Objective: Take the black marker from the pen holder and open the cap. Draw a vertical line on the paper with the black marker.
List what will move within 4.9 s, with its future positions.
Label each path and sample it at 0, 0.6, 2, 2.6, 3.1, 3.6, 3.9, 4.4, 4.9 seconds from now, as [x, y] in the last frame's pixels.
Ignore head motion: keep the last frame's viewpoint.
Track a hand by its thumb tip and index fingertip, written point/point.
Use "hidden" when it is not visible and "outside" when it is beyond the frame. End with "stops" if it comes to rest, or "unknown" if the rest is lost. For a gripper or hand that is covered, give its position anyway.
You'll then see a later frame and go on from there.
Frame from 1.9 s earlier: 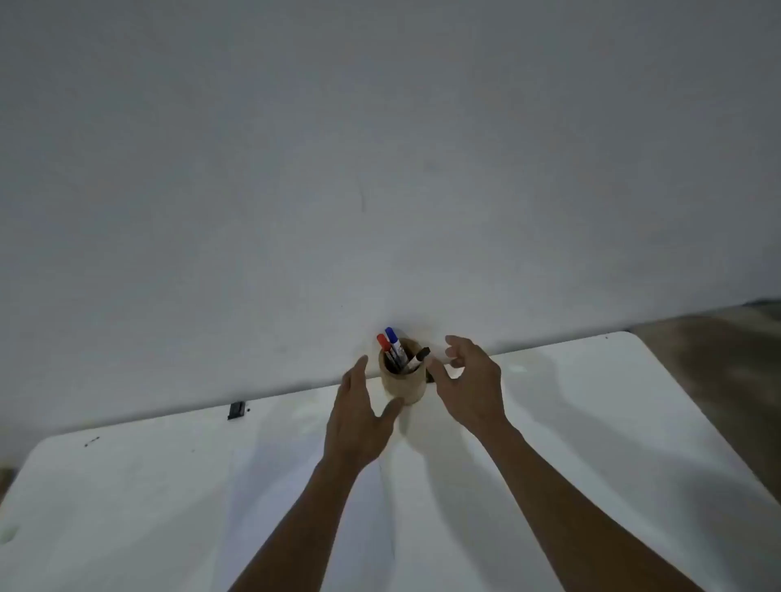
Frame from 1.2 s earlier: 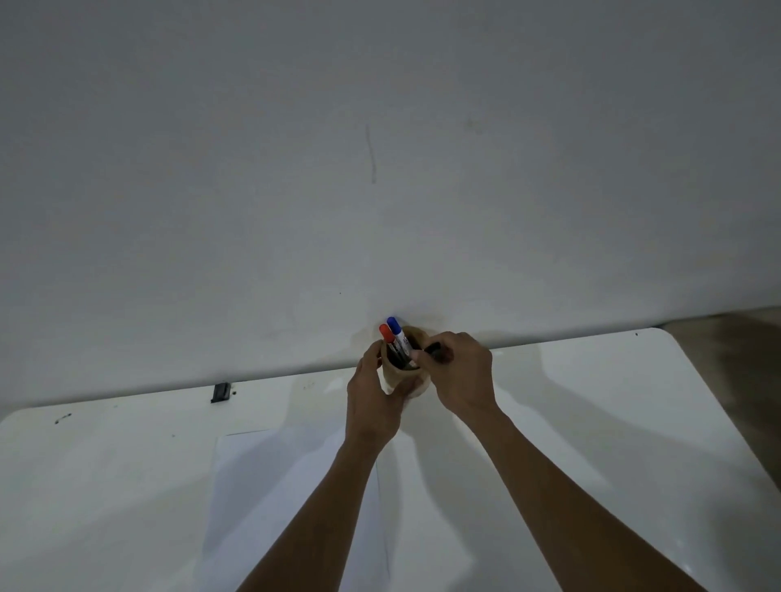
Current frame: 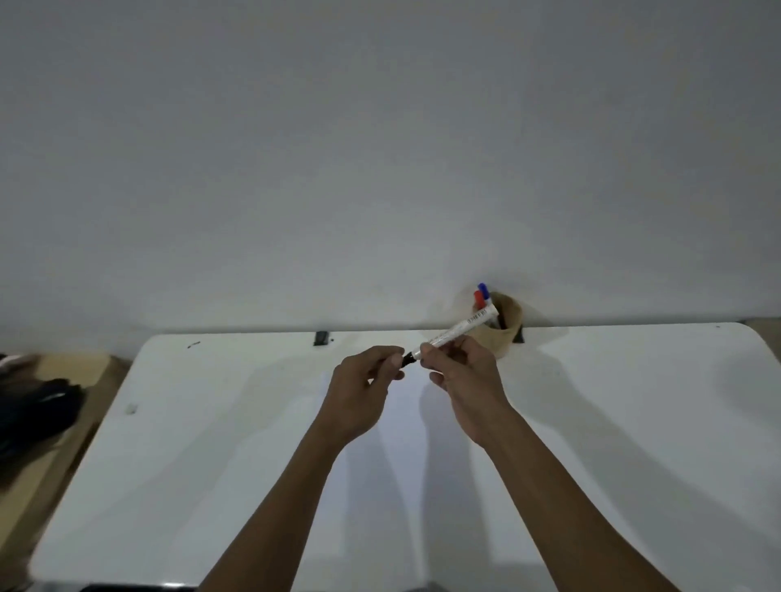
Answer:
black marker with white barrel: [454, 332] [358, 390] [379, 380] [365, 373] [359, 373] [357, 373] [357, 373] [355, 373] [365, 371]
black marker cap: [408, 359] hidden [301, 374] stops
left hand: [395, 357]/[404, 356] [312, 412]/[311, 432] [295, 387]/[283, 363] [322, 426]/[319, 399] [317, 424]/[317, 396] [315, 424]/[317, 397] [315, 424]/[316, 396] [315, 424]/[317, 396] [307, 411]/[300, 391]
right hand: [423, 346]/[428, 345] [337, 389]/[339, 398] [362, 378]/[364, 379] [337, 383]/[346, 374] [335, 374]/[346, 377] [331, 373]/[345, 377] [331, 376]/[344, 378] [330, 378]/[343, 381] [340, 375]/[349, 367]

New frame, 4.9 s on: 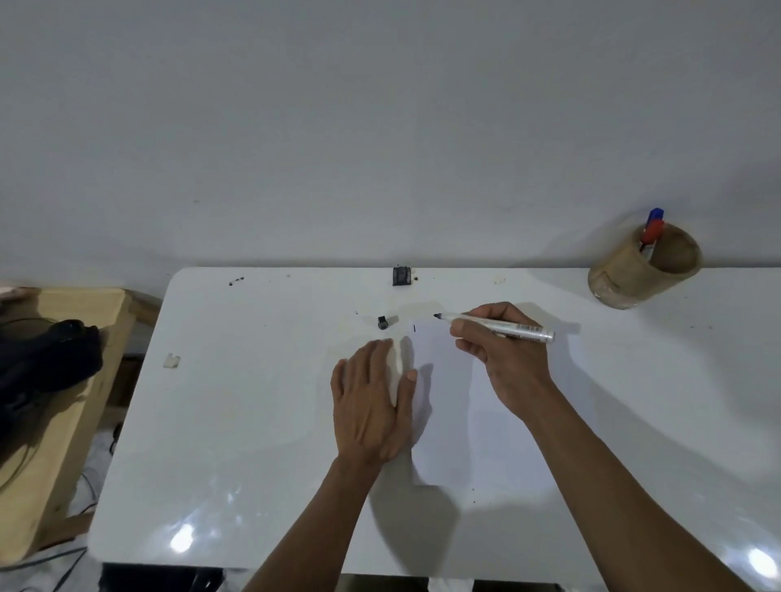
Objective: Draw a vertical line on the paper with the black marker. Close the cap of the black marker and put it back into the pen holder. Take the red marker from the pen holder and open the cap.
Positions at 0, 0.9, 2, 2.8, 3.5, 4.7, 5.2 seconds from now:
black marker with white barrel: [498, 327] [545, 298] [647, 328] outside [688, 255] hidden hidden
black marker cap: [382, 322] [435, 285] [550, 306] outside [714, 231] hidden hidden
red permanent marker: [644, 245] [644, 245] [644, 245] [644, 245] [644, 245] [694, 231] [758, 278]
red marker cap: [653, 231] [653, 231] [653, 231] [653, 231] [653, 231] [725, 200] [779, 202]
left hand: [405, 371]/[387, 345] [419, 280]/[442, 283] [537, 298]/[552, 312] [678, 279]/[641, 237] [681, 281]/[636, 237] [681, 289]/[643, 246] [619, 273]/[596, 249]
right hand: [453, 329]/[472, 320] [490, 270]/[502, 281] [641, 310]/[631, 303] outside [712, 239]/[710, 214] [718, 205]/[714, 215] outside/[759, 218]

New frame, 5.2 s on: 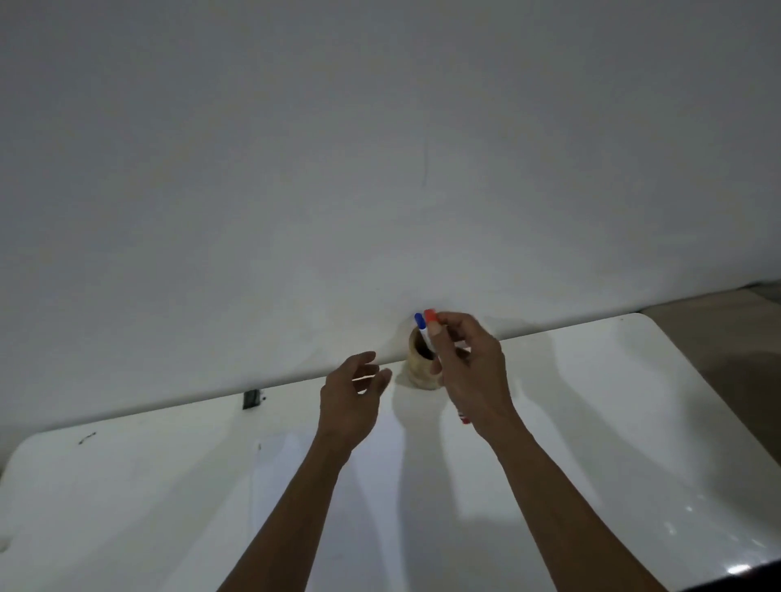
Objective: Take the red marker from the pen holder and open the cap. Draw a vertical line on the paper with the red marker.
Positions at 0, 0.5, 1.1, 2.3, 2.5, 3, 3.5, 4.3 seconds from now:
red permanent marker: [447, 365] [276, 451] [275, 456] [312, 435] [322, 439] [309, 429] stops
red marker cap: [431, 317] [335, 396] [212, 496] [229, 442] stops
left hand: [385, 371]/[373, 354] [238, 438]/[247, 439] [223, 496]/[228, 498] [230, 445]/[218, 428] [226, 480]/[210, 456] [253, 502]/[252, 469] stops
right hand: [432, 320]/[430, 327] [278, 467]/[285, 450] [249, 456]/[248, 466] [279, 437]/[290, 436] [290, 443]/[295, 436] [277, 441]/[283, 434] [274, 440]/[285, 439] [277, 443]/[288, 442]

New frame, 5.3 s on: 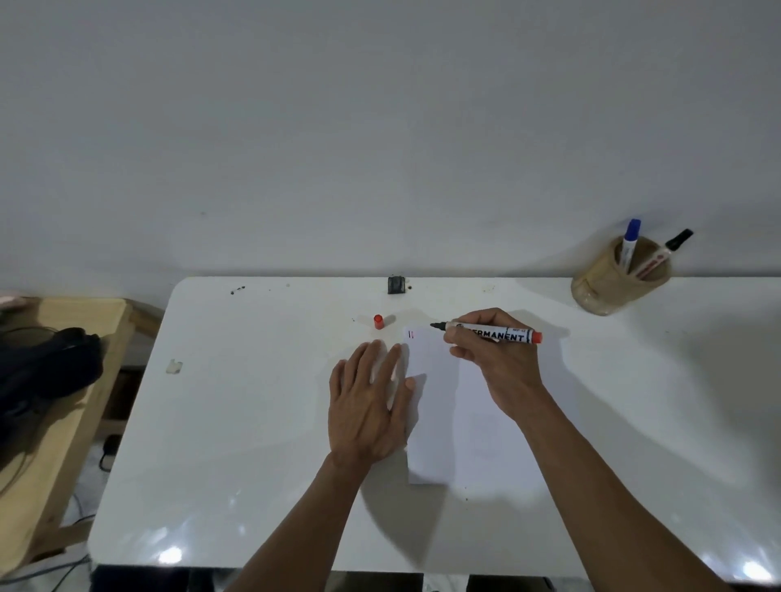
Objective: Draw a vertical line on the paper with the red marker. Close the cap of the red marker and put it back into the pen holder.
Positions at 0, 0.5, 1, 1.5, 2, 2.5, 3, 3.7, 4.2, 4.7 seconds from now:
red permanent marker: [491, 332] [502, 331] [539, 317] [573, 336] [572, 327] [735, 292] [731, 236] [661, 267] hidden hidden
red marker cap: [378, 321] [380, 326] [432, 300] [487, 318] [524, 294] [766, 242] [766, 218] [681, 254] stops
blue marker cap: [632, 229] [632, 229] [632, 229] [632, 229] [632, 229] [632, 229] [632, 229] [632, 229] [633, 230] [668, 213]
left hand: [404, 378]/[393, 348] [382, 323]/[384, 318] [420, 296]/[440, 302] [475, 319]/[476, 305] [515, 289]/[515, 273] [641, 262]/[624, 240] [646, 297]/[602, 243] [646, 294]/[619, 250] [627, 293]/[622, 256] [641, 293]/[621, 253]
right hand: [448, 334]/[461, 328] [459, 322]/[471, 318] [486, 292]/[495, 304] [524, 309]/[525, 319] [595, 345]/[614, 348] [714, 277]/outside [716, 229]/[771, 201] [658, 256]/[685, 243] [630, 243]/[644, 245] [664, 230]/[672, 227]

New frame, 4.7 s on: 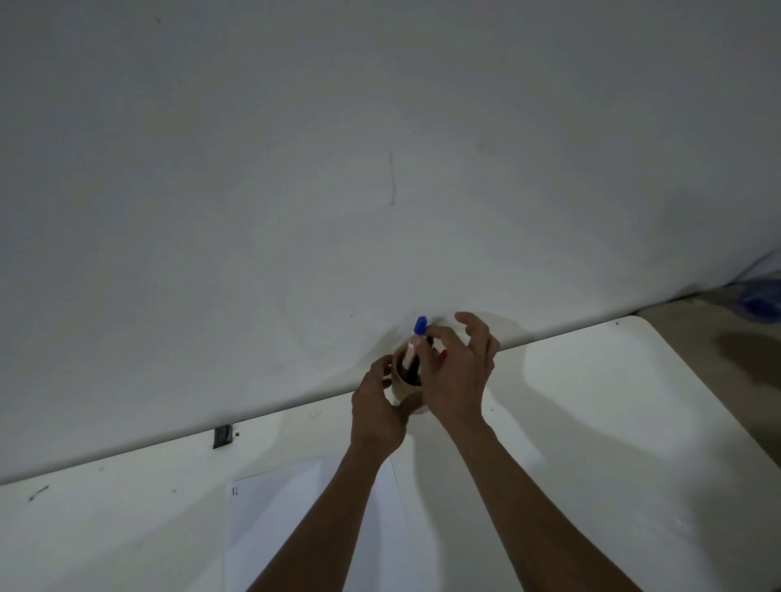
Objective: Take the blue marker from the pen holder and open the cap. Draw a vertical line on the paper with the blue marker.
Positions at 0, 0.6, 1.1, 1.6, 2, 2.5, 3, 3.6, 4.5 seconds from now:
blue marker with white barrel: [411, 352] [398, 417] [243, 524] [261, 534] [296, 512] [305, 512] [311, 497] [289, 472] [291, 470]
blue marker cap: [420, 326] [379, 368] [300, 441] [225, 511] [168, 564] [190, 513] stops
left hand: [425, 397]/[403, 363] [339, 406]/[336, 390] [172, 533]/[181, 542] [192, 591]/outside [177, 556]/[173, 562] [197, 518]/[198, 516] [210, 580]/[204, 554] [231, 576]/[225, 537] [231, 575]/[223, 536]
right hand: [419, 342]/[426, 337] [379, 402]/[381, 391] [209, 555]/[231, 517] [237, 539]/[233, 551] [271, 512]/[268, 522] [277, 516]/[279, 521] [265, 509]/[269, 505] [246, 489]/[255, 489] [248, 487]/[265, 487]

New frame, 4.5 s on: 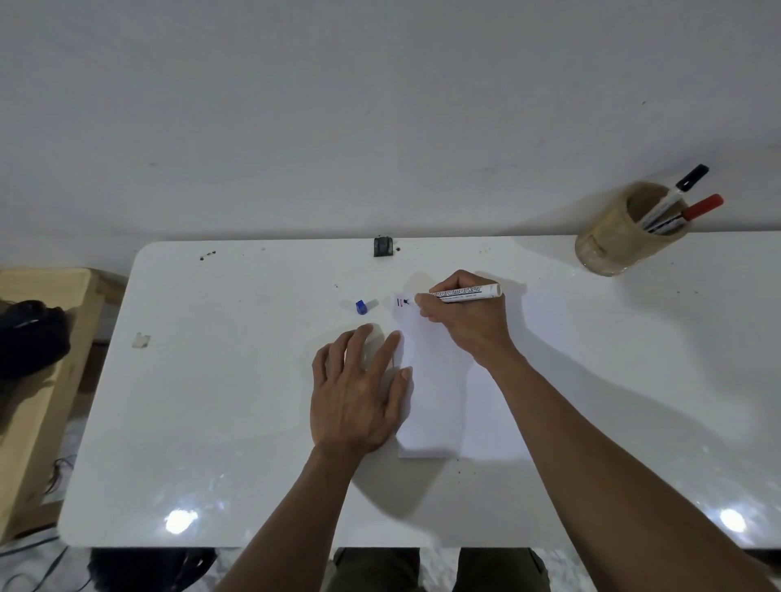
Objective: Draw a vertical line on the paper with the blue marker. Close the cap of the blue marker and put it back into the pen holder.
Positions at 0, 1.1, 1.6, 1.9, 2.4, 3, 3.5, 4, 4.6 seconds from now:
blue marker with white barrel: [456, 295] [484, 318] [496, 288] [506, 275] [510, 287] [510, 295] [697, 247] [724, 169] [671, 202]
blue marker cap: [361, 306] [361, 306] [390, 268] [402, 251] [421, 273] [451, 266] [720, 200] [770, 137] [692, 180]
left hand: [398, 370]/[388, 337] [368, 313]/[347, 289] [380, 259]/[396, 268] [389, 243]/[414, 251] [413, 269]/[436, 273] [441, 257]/[454, 257] [692, 215]/[673, 190] [661, 248]/[613, 190] [664, 247]/[623, 203]
right hand: [421, 298]/[436, 302] [436, 319]/[450, 315] [445, 278]/[458, 282] [440, 257]/[461, 266] [453, 267]/[467, 278] [523, 299]/[540, 306] [673, 249]/[736, 164] [741, 146]/[761, 129] [678, 186]/[690, 190]

